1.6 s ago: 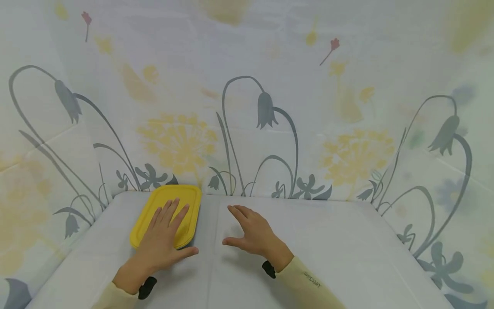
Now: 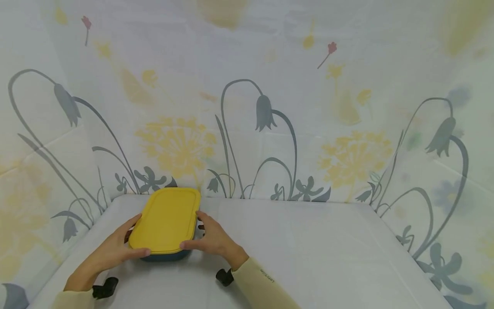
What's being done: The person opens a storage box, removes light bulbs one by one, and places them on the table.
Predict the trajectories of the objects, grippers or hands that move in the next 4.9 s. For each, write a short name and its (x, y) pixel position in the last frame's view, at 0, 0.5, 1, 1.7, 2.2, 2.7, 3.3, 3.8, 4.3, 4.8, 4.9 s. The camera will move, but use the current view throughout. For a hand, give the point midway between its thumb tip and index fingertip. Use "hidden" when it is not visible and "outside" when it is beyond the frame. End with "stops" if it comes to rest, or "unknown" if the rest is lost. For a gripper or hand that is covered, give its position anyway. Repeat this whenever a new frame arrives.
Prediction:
yellow box lid: (166, 221) (166, 220) (166, 220) (170, 220) (179, 219) (187, 219) (196, 219) (208, 218) (220, 217) (228, 218) (231, 218)
dark teal storage box: (168, 234) (167, 234) (167, 234) (171, 234) (180, 232) (188, 233) (197, 233) (208, 231) (219, 231) (229, 231) (230, 231)
left hand: (150, 229) (148, 230) (148, 230) (154, 229) (163, 230) (170, 230) (181, 229) (193, 228) (205, 227) (214, 227) (216, 227)
right hand: (191, 225) (188, 226) (187, 227) (190, 228) (200, 226) (208, 227) (218, 226) (230, 226) (241, 226) (250, 226) (252, 227)

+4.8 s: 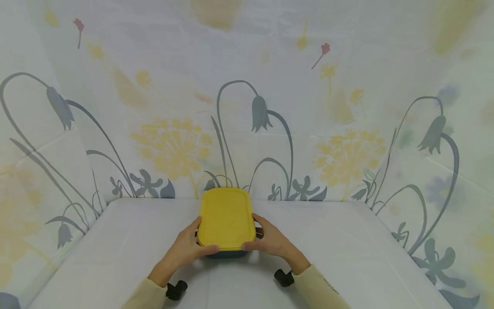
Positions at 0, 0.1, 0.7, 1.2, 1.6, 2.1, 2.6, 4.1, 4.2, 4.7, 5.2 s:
yellow box lid: (226, 219) (228, 219) (237, 219) (244, 219) (245, 219) (246, 218) (248, 219) (248, 219) (248, 219) (248, 216) (247, 213)
dark teal storage box: (227, 232) (228, 232) (237, 231) (245, 231) (245, 230) (246, 230) (248, 230) (249, 226) stops
left hand: (212, 229) (214, 228) (223, 228) (231, 228) (231, 228) (234, 229) (235, 229) (237, 230) (237, 230) (236, 228) (231, 225)
right hand: (248, 227) (250, 227) (258, 227) (266, 227) (266, 227) (268, 227) (269, 227) (270, 229) (270, 229) (269, 227) (269, 223)

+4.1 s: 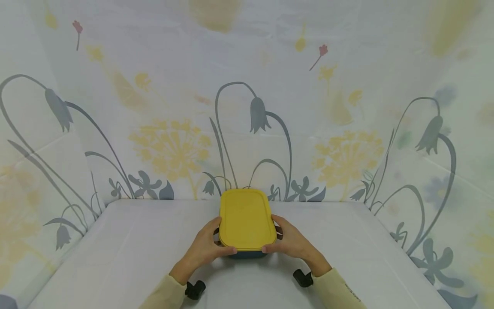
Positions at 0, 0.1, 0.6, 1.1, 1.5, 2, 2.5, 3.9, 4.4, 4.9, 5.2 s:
yellow box lid: (247, 220) (247, 220) (247, 217) (246, 214) (240, 210) (226, 208) (210, 209) (179, 211) (172, 212) (165, 215) (165, 218)
left hand: (236, 231) (236, 231) (235, 229) (230, 226) (223, 223) (209, 222) (192, 223) (159, 225) (151, 226) (143, 228) (144, 230)
right hand: (269, 229) (269, 229) (268, 227) (267, 224) (261, 221) (245, 219) (229, 219) (198, 221) (191, 222) (182, 226) (182, 228)

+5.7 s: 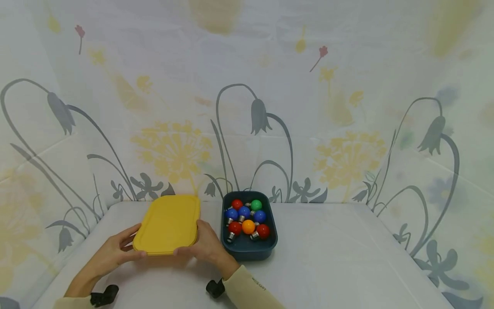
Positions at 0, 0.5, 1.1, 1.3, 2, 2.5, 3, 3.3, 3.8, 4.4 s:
yellow box lid: (168, 224) (170, 228) (170, 230) (170, 230) (172, 235) stops
left hand: (148, 235) (151, 238) (151, 240) (151, 241) (153, 240) (161, 234) (182, 236) (198, 236) (223, 235) (228, 232)
right hand: (185, 235) (188, 239) (190, 242) (189, 242) (190, 236) (194, 226) (217, 221) (231, 220) (250, 218) (256, 218)

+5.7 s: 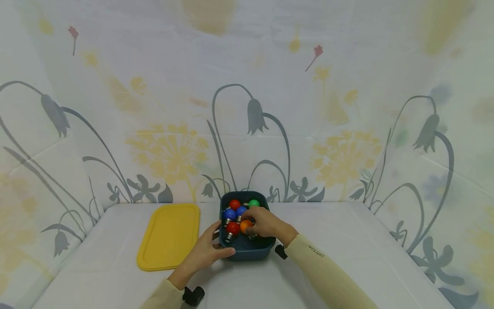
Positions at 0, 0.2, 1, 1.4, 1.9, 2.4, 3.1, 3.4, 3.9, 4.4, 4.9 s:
orange light bulb: (246, 227) (246, 227) (246, 225) (244, 221) (258, 210) (273, 204) (280, 211) (280, 215) stops
right hand: (244, 226) (245, 226) (244, 225) (243, 221) (257, 210) (272, 206) (280, 212) stops

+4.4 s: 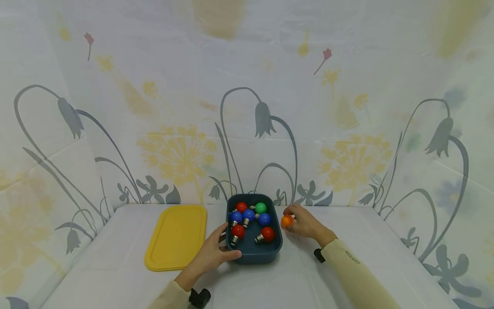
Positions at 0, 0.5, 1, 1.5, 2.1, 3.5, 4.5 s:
red light bulb: (268, 233) (268, 233) (268, 233) (268, 233) (268, 233) (262, 231) (253, 230)
right hand: (286, 221) (287, 218) (284, 213) (274, 214) (262, 225) (260, 230) (251, 230)

